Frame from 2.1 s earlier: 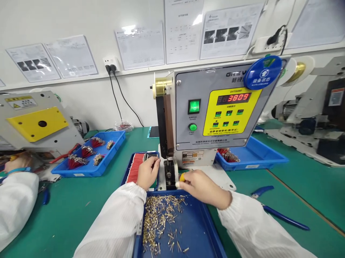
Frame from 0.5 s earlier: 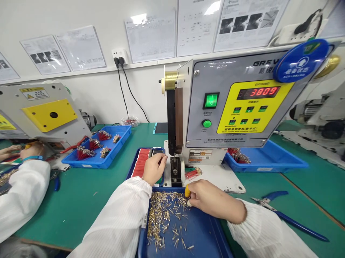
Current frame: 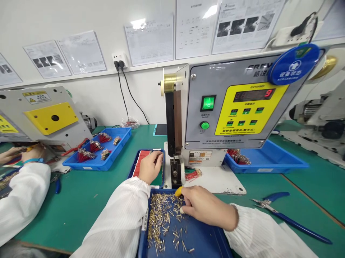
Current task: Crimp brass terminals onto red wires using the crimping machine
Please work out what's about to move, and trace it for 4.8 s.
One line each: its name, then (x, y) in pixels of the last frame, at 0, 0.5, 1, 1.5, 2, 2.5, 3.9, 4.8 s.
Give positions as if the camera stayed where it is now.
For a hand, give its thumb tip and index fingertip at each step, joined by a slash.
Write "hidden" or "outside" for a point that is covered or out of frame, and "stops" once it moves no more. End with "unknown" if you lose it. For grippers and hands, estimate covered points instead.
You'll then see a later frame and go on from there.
short wires with a red lead: hidden hidden hidden (157, 165) (158, 165) hidden (168, 158) (168, 158)
left hand: (160, 155)/(162, 154) (139, 160)/(143, 159) (139, 157)/(142, 160) (153, 166)/(157, 168) (153, 165)/(156, 166) (154, 159)/(156, 162) (163, 158)/(169, 158) (164, 158)/(168, 157)
right hand: (186, 207)/(190, 206) (189, 205)/(191, 206) (184, 204)/(187, 208) (183, 200)/(186, 205) (186, 199)/(187, 205) (180, 193)/(177, 196) (177, 157)/(179, 161) (177, 156)/(180, 161)

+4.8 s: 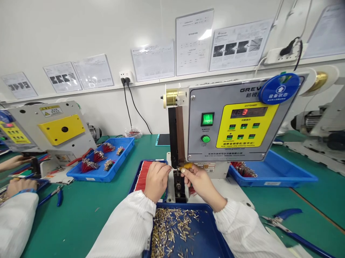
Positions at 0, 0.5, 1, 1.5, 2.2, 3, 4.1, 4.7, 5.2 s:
short wires with a red lead: (172, 169) (173, 169) (173, 169) (173, 170) (196, 172) (194, 183) hidden hidden hidden
brass terminal: (179, 171) (179, 171) (179, 170) (179, 170) (202, 173) (200, 182) hidden hidden hidden
left hand: (168, 169)/(172, 169) (169, 170)/(173, 170) (169, 170)/(172, 169) (170, 170)/(173, 170) (166, 168)/(169, 168) (164, 166)/(166, 167) (141, 169)/(145, 170) (156, 178)/(160, 181) (156, 178)/(160, 181)
right hand: (181, 168)/(184, 173) (180, 168)/(184, 173) (181, 169)/(183, 174) (181, 169)/(183, 174) (203, 172)/(202, 173) (201, 179)/(202, 182) (187, 221)/(192, 224) (186, 217)/(189, 222) (184, 222)/(190, 223)

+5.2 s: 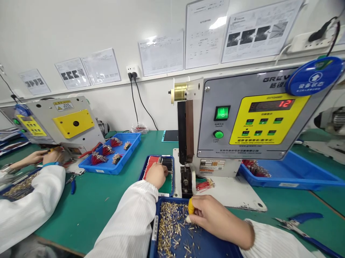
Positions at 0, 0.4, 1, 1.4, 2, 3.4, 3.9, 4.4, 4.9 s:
short wires with a red lead: (168, 172) (167, 171) hidden hidden (180, 164) stops
brass terminal: hidden hidden hidden (188, 172) (187, 166) stops
left hand: (162, 173)/(167, 176) (164, 168)/(166, 170) (165, 165)/(166, 168) (169, 162)/(172, 164) (174, 165)/(180, 165) stops
right hand: (190, 216)/(197, 218) (189, 213)/(200, 217) (185, 195)/(181, 193) (191, 175)/(191, 173) (188, 166)/(191, 169) (189, 163)/(192, 168) (189, 165)/(191, 168) (189, 165)/(191, 168) (189, 165)/(191, 171)

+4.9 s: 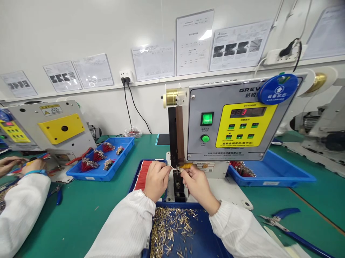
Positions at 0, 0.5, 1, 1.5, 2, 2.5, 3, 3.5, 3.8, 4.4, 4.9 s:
short wires with a red lead: (172, 169) (173, 169) (173, 169) (197, 175) (194, 182) hidden hidden hidden hidden hidden hidden
brass terminal: (178, 169) (179, 169) (179, 169) (203, 176) (199, 181) hidden hidden hidden hidden hidden hidden
left hand: (169, 169)/(172, 169) (168, 169)/(172, 169) (169, 169)/(172, 169) (167, 168)/(169, 168) (167, 168)/(170, 169) (167, 169)/(170, 169) (153, 165)/(156, 166) (141, 169)/(144, 171) (141, 169)/(144, 171) (156, 173)/(160, 174) (157, 178)/(161, 180)
right hand: (181, 168)/(183, 174) (181, 169)/(183, 174) (182, 167)/(183, 173) (205, 176)/(202, 175) (202, 178)/(202, 180) (197, 178)/(199, 183) (182, 223)/(185, 224) (189, 225)/(188, 222) (185, 221)/(190, 222) (183, 225)/(187, 225) (181, 222)/(184, 224)

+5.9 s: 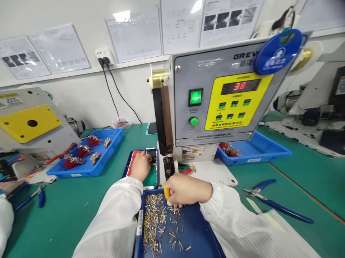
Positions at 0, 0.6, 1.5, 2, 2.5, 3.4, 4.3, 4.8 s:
brass terminal: hidden (173, 171) (168, 158) stops
left hand: (149, 159)/(151, 162) (151, 157)/(154, 159) (156, 158)/(162, 158) stops
right hand: (172, 202)/(173, 203) (174, 172)/(174, 171) (170, 157)/(173, 161) stops

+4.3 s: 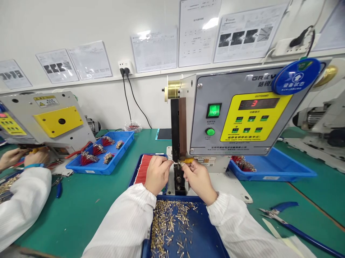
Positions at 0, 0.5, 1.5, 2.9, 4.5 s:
short wires with a red lead: (174, 163) (174, 163) (195, 174) hidden hidden
brass terminal: (180, 163) (180, 163) (202, 175) hidden hidden
right hand: (181, 163)/(183, 167) (182, 162)/(183, 167) (205, 172)/(206, 174) (182, 220)/(182, 212) (175, 213)/(179, 210)

